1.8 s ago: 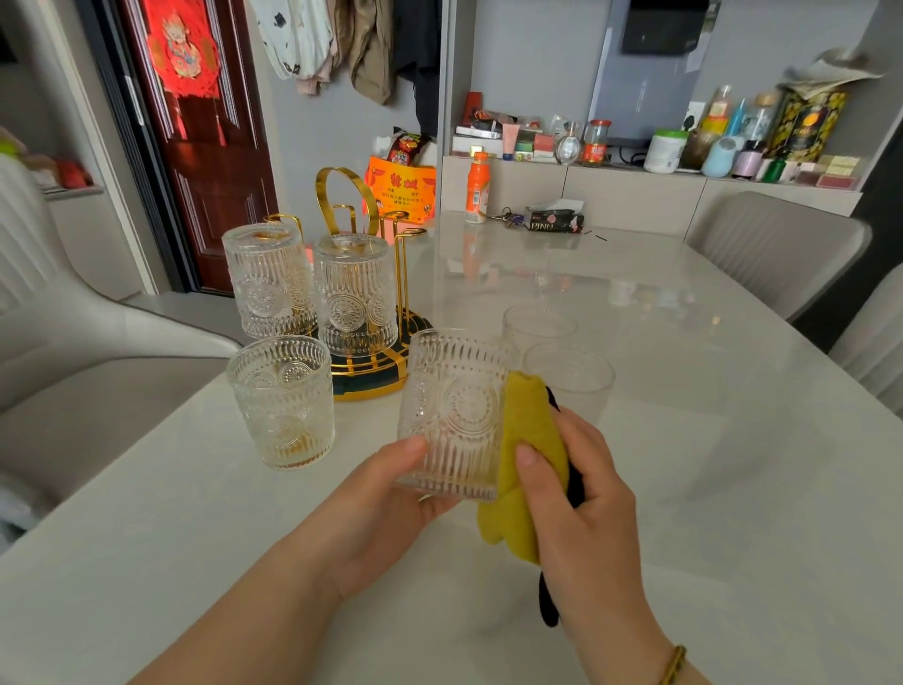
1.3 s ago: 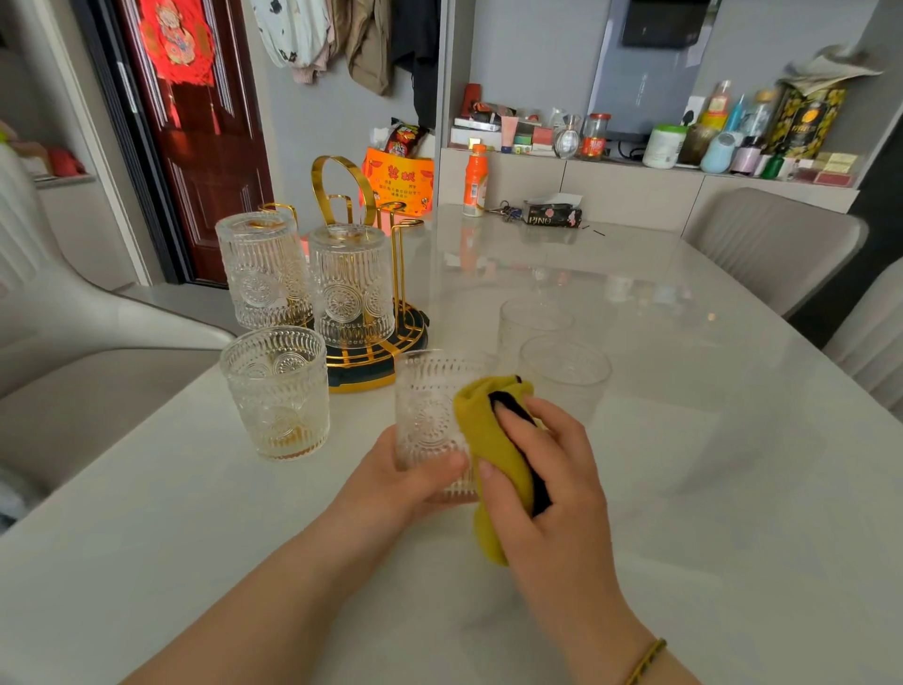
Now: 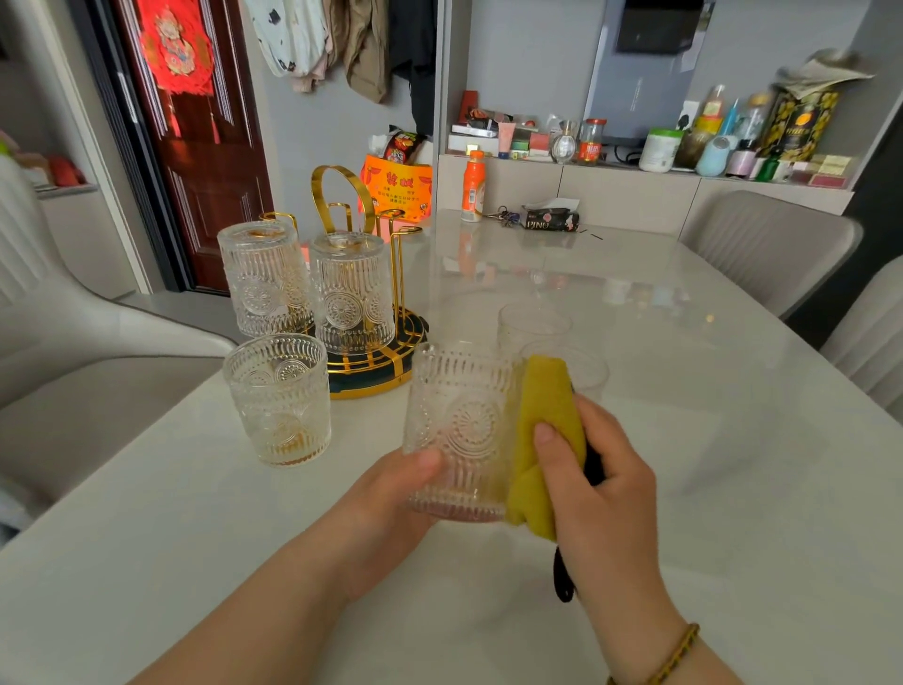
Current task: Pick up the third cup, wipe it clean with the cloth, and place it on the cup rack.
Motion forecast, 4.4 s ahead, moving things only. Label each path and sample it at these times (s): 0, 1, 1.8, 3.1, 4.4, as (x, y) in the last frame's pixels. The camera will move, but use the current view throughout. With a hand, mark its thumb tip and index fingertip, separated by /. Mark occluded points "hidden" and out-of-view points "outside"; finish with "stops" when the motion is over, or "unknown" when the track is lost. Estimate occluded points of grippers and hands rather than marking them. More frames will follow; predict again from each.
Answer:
clear embossed glass cup: (460, 434) (444, 423) (433, 415) (426, 397) (496, 482)
yellow cloth with black trim: (547, 446) (524, 452) (494, 458) (498, 481) (619, 445)
left hand: (460, 467)/(509, 442) (465, 474)/(483, 427) (460, 451)/(484, 422) (433, 439)/(476, 419) (472, 585)/(495, 441)
right hand: (528, 433)/(535, 386) (498, 449)/(507, 391) (474, 477)/(466, 410) (476, 476)/(462, 422) (557, 434)/(535, 407)

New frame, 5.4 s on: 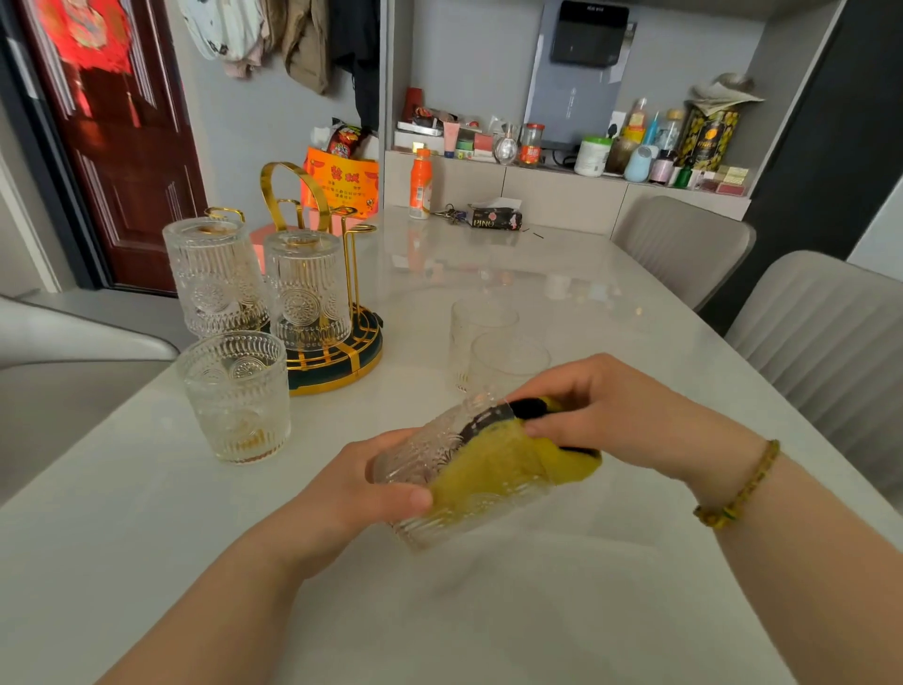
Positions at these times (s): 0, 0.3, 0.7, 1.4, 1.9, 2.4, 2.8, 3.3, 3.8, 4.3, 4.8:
clear embossed glass cup: (460, 472) (466, 483) (471, 503) (480, 483) (471, 476) (485, 473) (488, 473) (481, 477) (477, 478) (472, 471) (484, 469)
yellow cloth with black trim: (508, 458) (475, 482) (478, 504) (489, 489) (477, 477) (489, 477) (493, 480) (488, 479) (483, 479) (476, 472) (489, 473)
left hand: (446, 524)/(459, 447) (445, 502)/(464, 465) (450, 444)/(468, 473) (470, 461)/(465, 429) (438, 471)/(451, 434) (467, 524)/(460, 422) (470, 528)/(464, 410) (469, 487)/(473, 452) (461, 496)/(466, 441) (449, 497)/(455, 435) (470, 524)/(462, 423)
right hand: (505, 436)/(488, 422) (470, 425)/(460, 449) (505, 514)/(480, 467) (500, 485)/(487, 456) (482, 500)/(492, 453) (496, 474)/(500, 452) (519, 470)/(495, 446) (509, 481)/(496, 446) (495, 487)/(494, 446) (490, 498)/(485, 451) (505, 486)/(493, 445)

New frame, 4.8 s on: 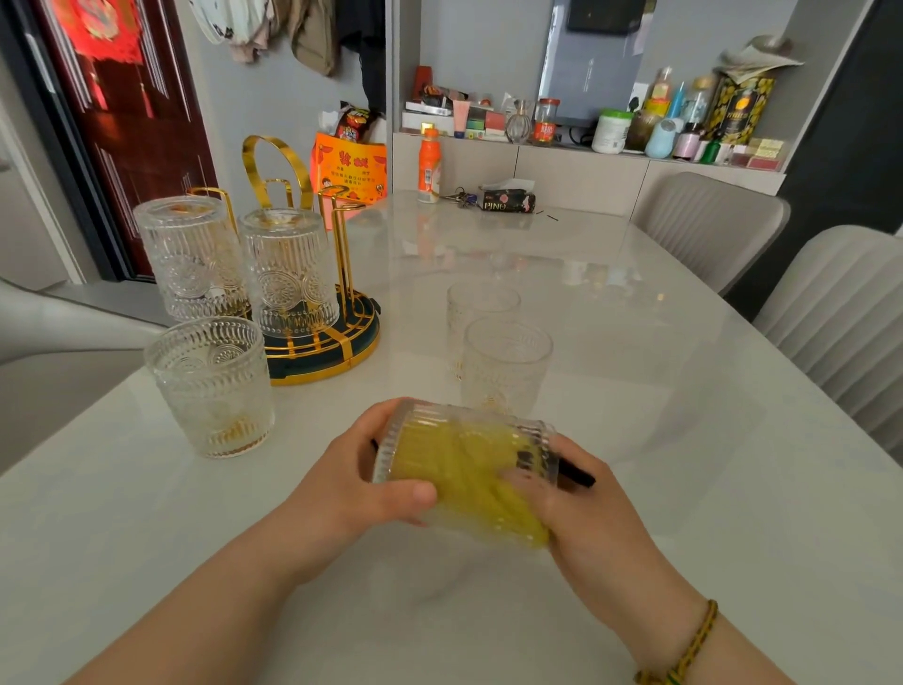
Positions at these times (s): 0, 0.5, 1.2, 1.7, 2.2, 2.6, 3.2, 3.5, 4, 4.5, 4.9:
clear embossed glass cup: (464, 470) (412, 426) (422, 436) (461, 481) (438, 430) (455, 467) (467, 473) (461, 493) (458, 496) (467, 487) (466, 483)
yellow cloth with black trim: (470, 475) (545, 434) (530, 434) (538, 492) (558, 467) (543, 489) (541, 505) (542, 487) (538, 488) (546, 481) (545, 496)
left hand: (437, 537)/(447, 416) (373, 450)/(431, 413) (380, 461)/(436, 428) (427, 496)/(458, 436) (382, 449)/(444, 414) (420, 488)/(465, 433) (425, 476)/(443, 394) (425, 417)/(433, 531) (419, 412)/(468, 478) (411, 411)/(475, 458) (428, 423)/(474, 417)
right hand: (488, 490)/(475, 443) (620, 462)/(566, 413) (565, 435)/(529, 407) (484, 472)/(525, 405) (686, 430)/(522, 379) (502, 445)/(534, 384) (508, 447)/(509, 456) (508, 466)/(512, 422) (503, 477)/(505, 425) (503, 463)/(517, 419) (509, 446)/(517, 424)

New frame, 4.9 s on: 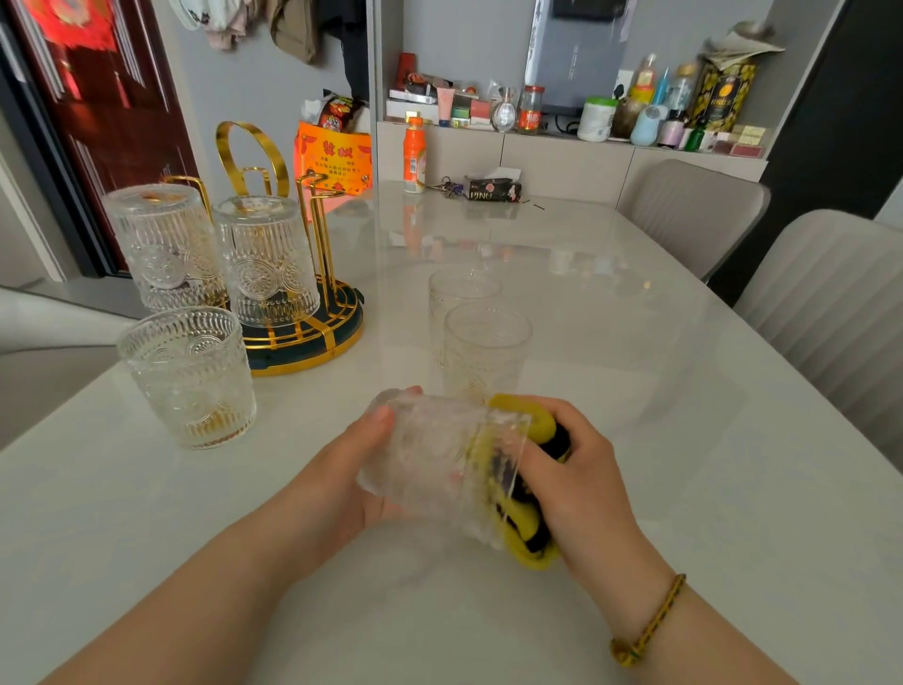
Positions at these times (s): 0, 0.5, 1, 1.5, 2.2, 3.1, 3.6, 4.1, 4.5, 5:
clear embossed glass cup: (443, 465) (449, 463) (448, 467) (443, 454) (437, 390) (413, 401) (383, 377) (375, 375) (403, 383) (410, 391)
yellow cloth with black trim: (522, 476) (524, 475) (525, 473) (525, 473) (507, 485) (504, 480) (465, 526) (472, 530) (458, 529) (472, 529)
left hand: (401, 404)/(451, 400) (413, 414)/(444, 403) (406, 470)/(445, 410) (407, 516)/(430, 395) (435, 447)/(421, 355) (451, 465)/(426, 378) (443, 449)/(413, 369) (438, 450)/(404, 368) (471, 477)/(431, 378) (473, 501)/(435, 385)
right hand: (487, 428)/(494, 406) (491, 430)/(493, 404) (496, 431)/(500, 402) (496, 421)/(495, 407) (541, 410)/(491, 403) (503, 424)/(502, 397) (456, 472)/(433, 442) (475, 467)/(432, 438) (469, 452)/(434, 419) (475, 451)/(448, 424)

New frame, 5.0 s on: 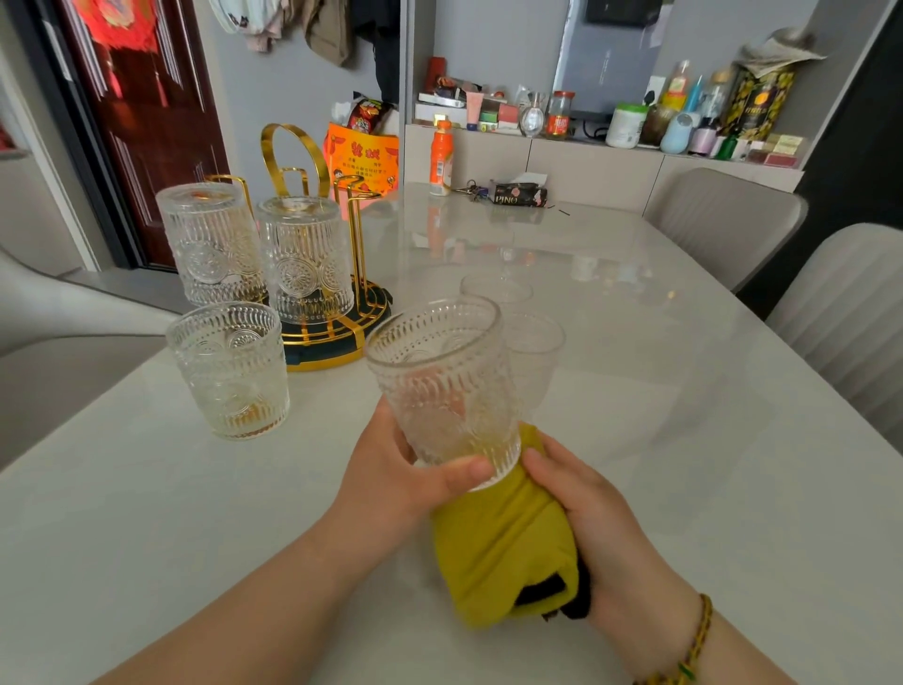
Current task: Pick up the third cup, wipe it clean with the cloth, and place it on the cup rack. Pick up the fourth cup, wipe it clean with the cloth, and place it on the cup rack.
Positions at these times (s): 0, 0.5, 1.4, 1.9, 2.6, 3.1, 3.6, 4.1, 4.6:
clear embossed glass cup: (446, 393) (448, 401) (94, 199) (135, 93) (217, 178) (224, 190) (217, 182) stops
clear embossed glass cup: (231, 370) (231, 370) (231, 370) (231, 370) (231, 370) (231, 370) (231, 370) (233, 368) (314, 373)
yellow cloth with black trim: (505, 532) (500, 539) (356, 441) (372, 439) (370, 434) (368, 426) (366, 442) (379, 435) (414, 393)
left hand: (516, 505)/(471, 388) (505, 469)/(429, 371) (104, 226)/outside (163, 80)/(80, 12) (259, 175)/(222, 137) (267, 201)/(243, 162) (187, 116)/(178, 98) (292, 403)/(210, 335) (331, 377)/(326, 352)
right hand: (509, 455)/(482, 427) (503, 471)/(470, 440) (381, 386)/(370, 381) (391, 387)/(372, 379) (393, 383)/(381, 369) (381, 375)/(376, 365) (363, 402)/(375, 375) (381, 388)/(377, 377) (404, 339)/(411, 336)

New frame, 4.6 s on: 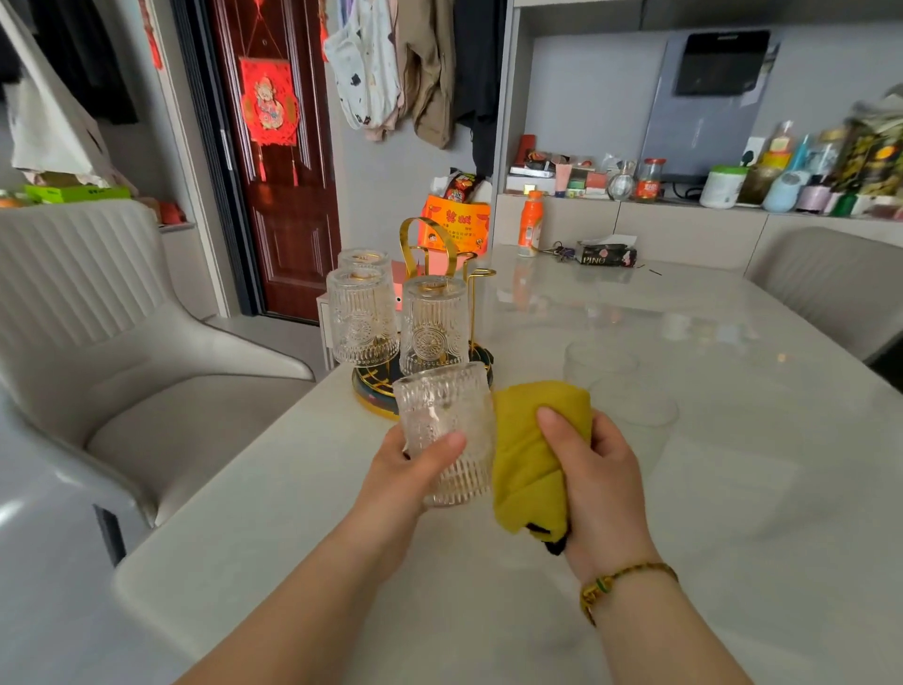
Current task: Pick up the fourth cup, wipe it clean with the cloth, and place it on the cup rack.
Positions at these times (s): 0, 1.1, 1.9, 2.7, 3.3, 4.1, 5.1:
clear embossed glass cup: (446, 432) (535, 476) (511, 466) (503, 452) (510, 455) (491, 431) (519, 437)
yellow cloth with black trim: (539, 459) (614, 481) (570, 502) (587, 510) (583, 496) (558, 514) (591, 491)
left hand: (466, 438)/(450, 412) (555, 494)/(537, 451) (525, 466)/(521, 447) (514, 461)/(530, 447) (490, 442)/(531, 450) (497, 442)/(526, 442) (490, 439)/(533, 435)
right hand: (530, 409)/(537, 407) (586, 446)/(601, 421) (543, 494)/(542, 438) (553, 465)/(559, 467) (560, 457)/(558, 460) (530, 498)/(531, 459) (575, 470)/(571, 429)

